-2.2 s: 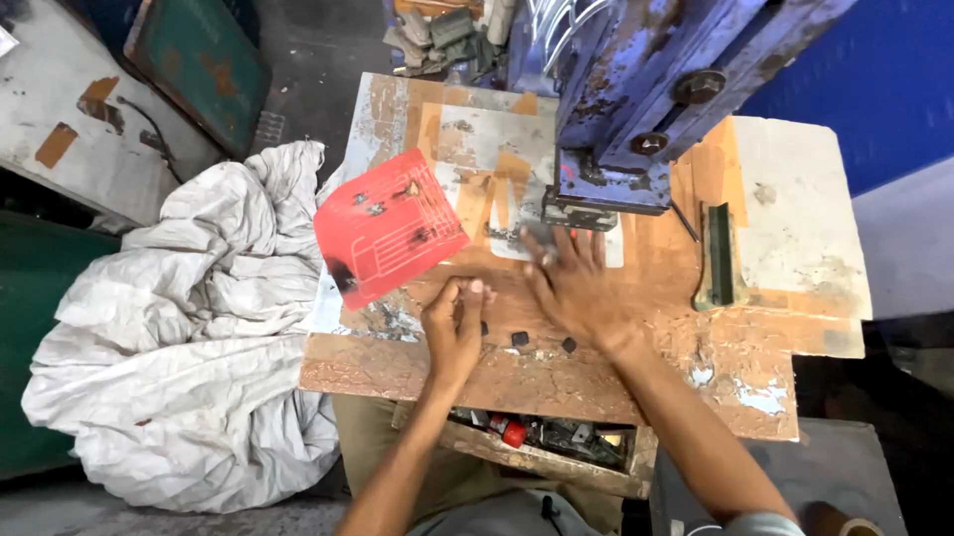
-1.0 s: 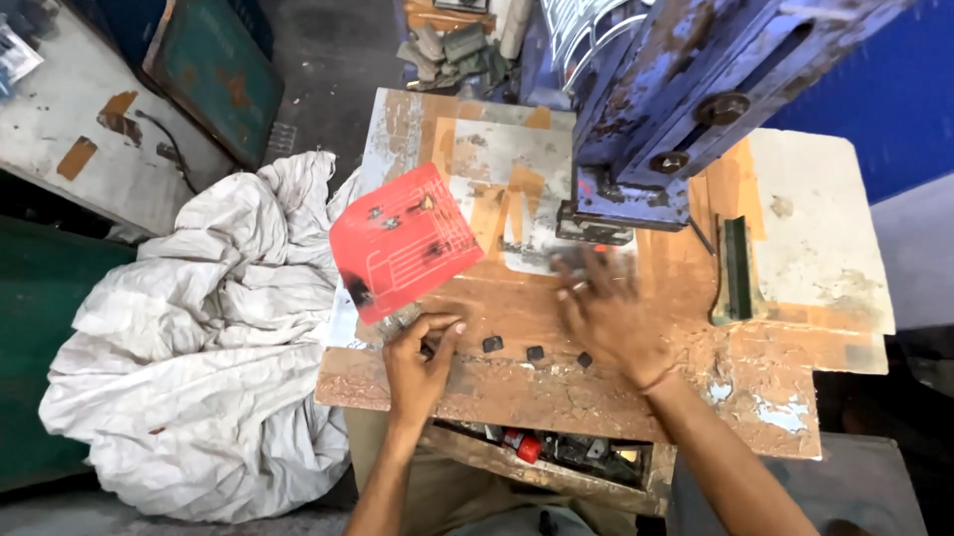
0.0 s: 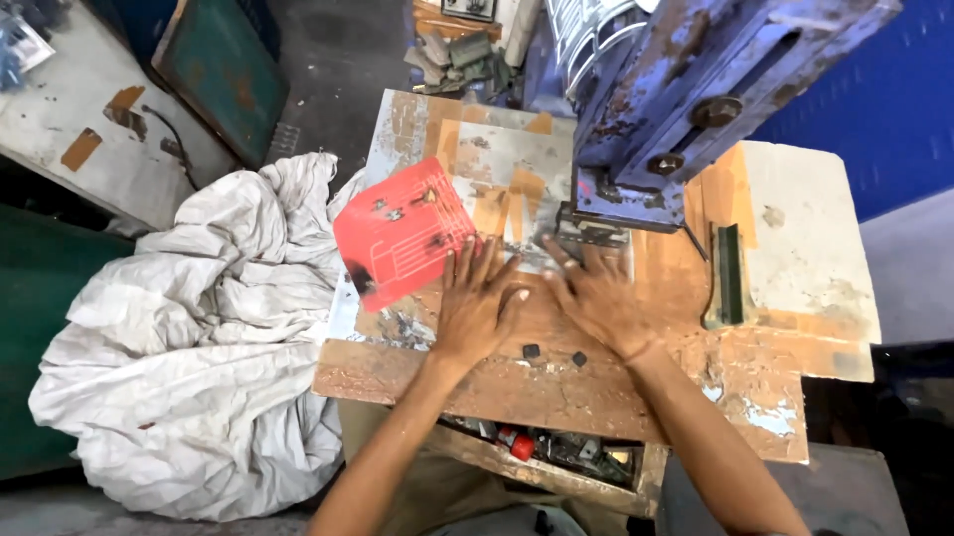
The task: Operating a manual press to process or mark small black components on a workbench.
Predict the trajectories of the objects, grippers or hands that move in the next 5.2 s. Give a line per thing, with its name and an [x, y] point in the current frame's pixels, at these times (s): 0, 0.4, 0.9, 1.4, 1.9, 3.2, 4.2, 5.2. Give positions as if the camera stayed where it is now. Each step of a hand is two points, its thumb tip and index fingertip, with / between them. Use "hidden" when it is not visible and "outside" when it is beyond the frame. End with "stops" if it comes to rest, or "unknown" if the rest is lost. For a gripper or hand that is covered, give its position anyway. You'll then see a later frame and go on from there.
gray scraper blade with orange end: [563, 252] [567, 253] [560, 235] [559, 250] [560, 234] [565, 247] [577, 260] [588, 268]
left hand: [523, 293]/[519, 253] [524, 287]/[506, 243] [532, 293]/[508, 246] [528, 291]/[508, 244] [529, 291]/[508, 242] [523, 286]/[503, 246] [517, 280]/[502, 241] [537, 281]/[517, 242]
right hand: [546, 275]/[545, 234] [550, 276]/[547, 240] [553, 253]/[558, 237] [544, 266]/[540, 228] [551, 252]/[551, 222] [548, 273]/[537, 236] [561, 289]/[556, 256] [581, 277]/[583, 252]

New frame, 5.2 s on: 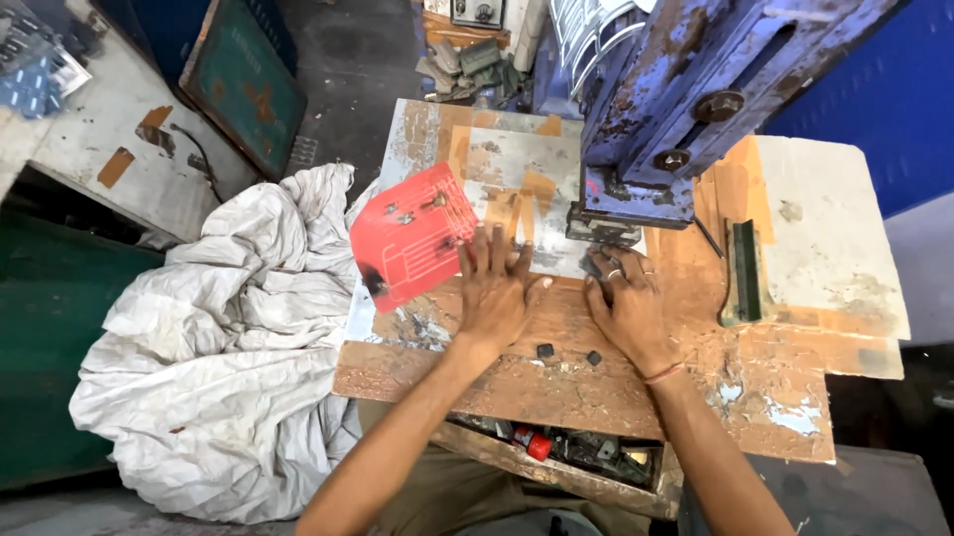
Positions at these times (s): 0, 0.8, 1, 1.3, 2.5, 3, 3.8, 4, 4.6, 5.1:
red printed square sheet: [411, 235] [411, 235] [411, 235] [411, 235] [411, 235] [419, 236] [416, 239] [417, 239] [426, 249] [415, 241]
piece of brown adhesive tape: [523, 203] [533, 181] [532, 184] [530, 188] [523, 233] [482, 229] [502, 244] [497, 242] [495, 250] [493, 242]
left hand: [547, 282]/[526, 243] [519, 185]/[519, 162] [519, 183]/[523, 164] [519, 175]/[524, 172] [497, 261]/[510, 243] [441, 225]/[439, 208] [497, 247]/[515, 224] [484, 241]/[493, 229] [480, 257]/[506, 238] [483, 239]/[502, 231]
right hand: [591, 278]/[592, 252] [593, 274]/[596, 250] [592, 274]/[596, 251] [591, 276]/[595, 251] [593, 282]/[595, 256] [591, 282]/[595, 256] [586, 287]/[597, 250] [589, 291]/[595, 254] [666, 429]/[666, 418] [619, 481]/[621, 475]

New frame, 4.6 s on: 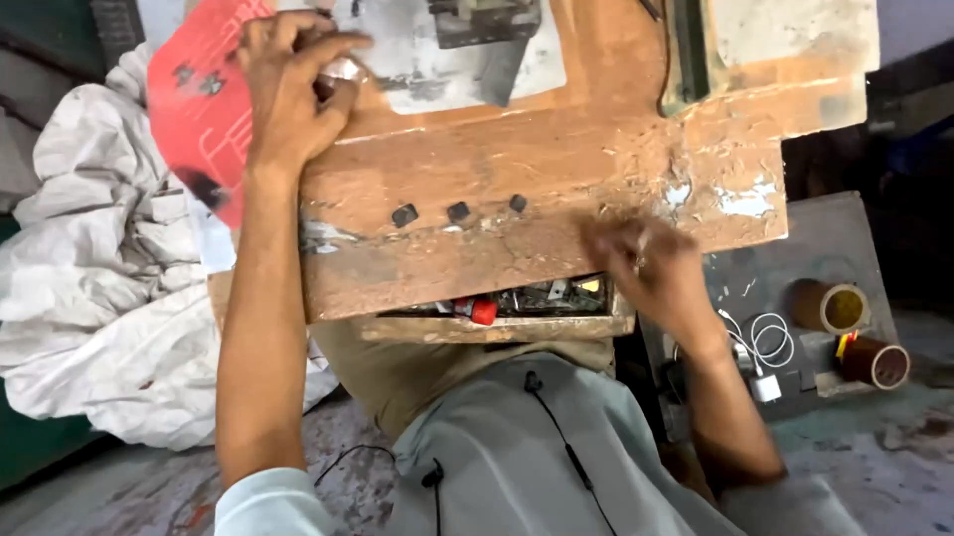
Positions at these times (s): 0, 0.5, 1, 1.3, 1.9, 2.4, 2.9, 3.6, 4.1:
red printed square sheet: [227, 104] [227, 95] [242, 98] [238, 93] [246, 96] [273, 100] [349, 105] [299, 150] [280, 172]
piece of brown adhesive tape: [346, 77] [342, 66] [347, 69] [350, 70] [337, 55] outside [241, 33] [173, 151] [48, 202]
left hand: [339, 93]/[361, 54] [334, 66]/[353, 45] [341, 69]/[355, 49] [353, 67]/[350, 49] [324, 50]/[321, 32] outside [217, 2]/[224, 2] [119, 119]/[141, 115] [58, 216]/[42, 169]
right hand: [605, 246]/[603, 234] [572, 301]/[573, 295] [565, 317]/[573, 311] [497, 175]/[482, 167] [406, 107]/[389, 99] [552, 265]/[540, 267] [580, 295]/[574, 283] [380, 258]/[353, 203] [316, 223]/[304, 192]

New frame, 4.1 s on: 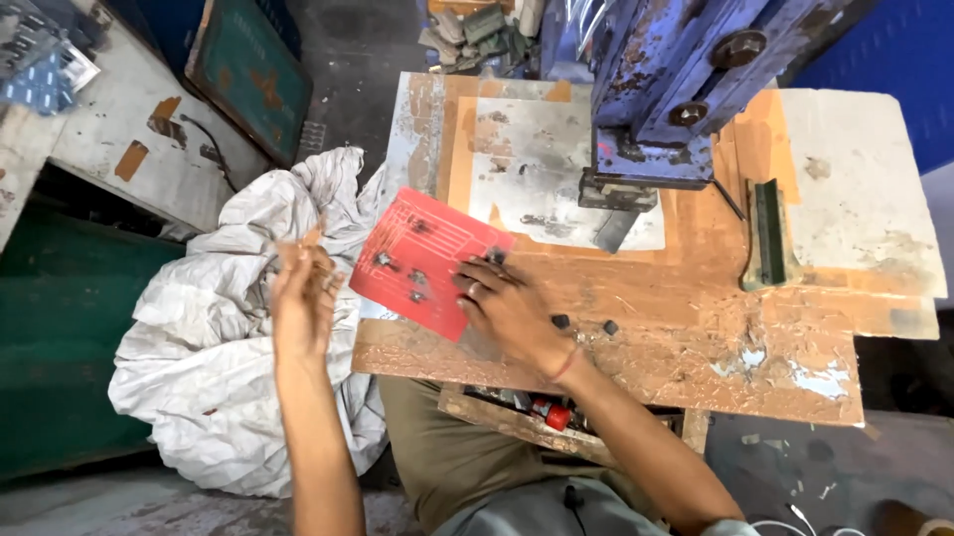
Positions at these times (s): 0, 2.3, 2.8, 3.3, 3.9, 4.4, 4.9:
gray scraper blade with orange end: [616, 228] hidden hidden [670, 290] [678, 292] [670, 279] [633, 269]
left hand: [306, 254]/[307, 224] [335, 402]/[344, 382] [309, 399]/[348, 391] [339, 399]/[348, 390] [118, 248]/[139, 239] [362, 86]/[335, 50] [487, 281]/[478, 233]

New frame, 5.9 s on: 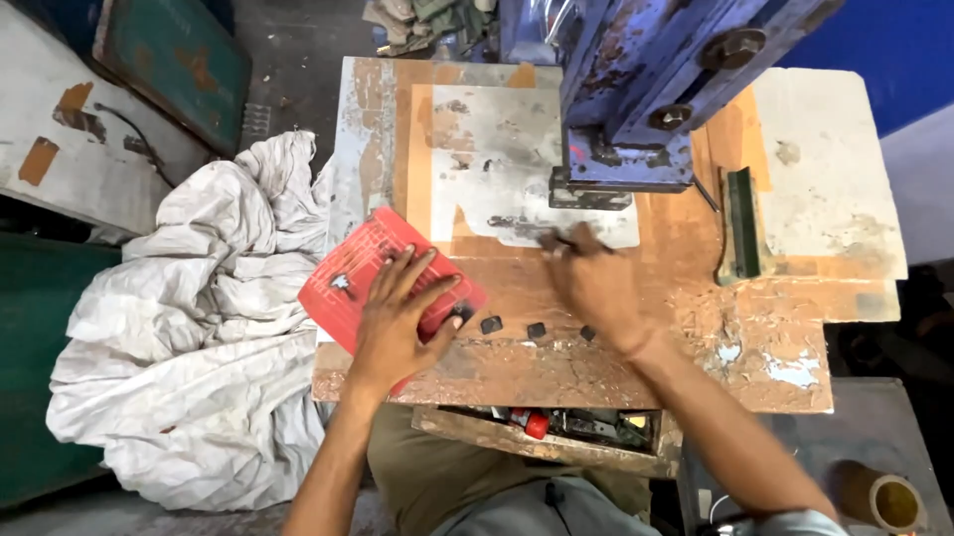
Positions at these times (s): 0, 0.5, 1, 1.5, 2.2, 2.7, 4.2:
gray scraper blade with orange end: [563, 244] [524, 238] [497, 232] [484, 232] [568, 232] [559, 231] [486, 233]
left hand: [452, 323]/[455, 277] [458, 320]/[457, 279] [458, 319]/[457, 279] [459, 317]/[457, 281] [464, 318]/[460, 280] stops
right hand: [544, 253]/[539, 236] [510, 240]/[520, 242] [493, 240]/[494, 228] [482, 241]/[480, 231] [557, 237]/[560, 241] [548, 241]/[553, 249] [494, 252]/[491, 221]

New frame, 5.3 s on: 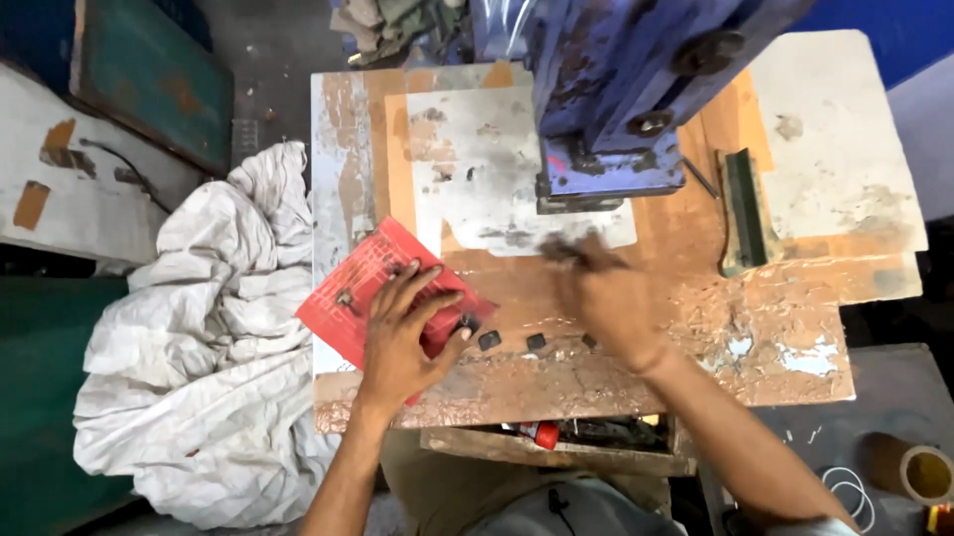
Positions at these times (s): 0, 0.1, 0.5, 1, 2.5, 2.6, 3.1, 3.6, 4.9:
gray scraper blade with orange end: [563, 252] [566, 257] [562, 255] [569, 253] [634, 275] [635, 277] [637, 279] [621, 347] [712, 328]
left hand: [463, 337]/[456, 300] [468, 335]/[458, 302] [464, 334]/[456, 300] [464, 335]/[456, 300] [409, 235]/[370, 193] [374, 226]/[308, 198] [366, 208]/[296, 175] [622, 338]/[625, 324] [535, 374]/[520, 332]
right hand: [560, 264]/[564, 255] [556, 265]/[557, 265] [557, 266]/[547, 258] [552, 267]/[552, 260] [647, 280]/[625, 288] [649, 282]/[624, 283] [655, 280]/[624, 276] [632, 337]/[615, 352] [631, 415]/[626, 409]

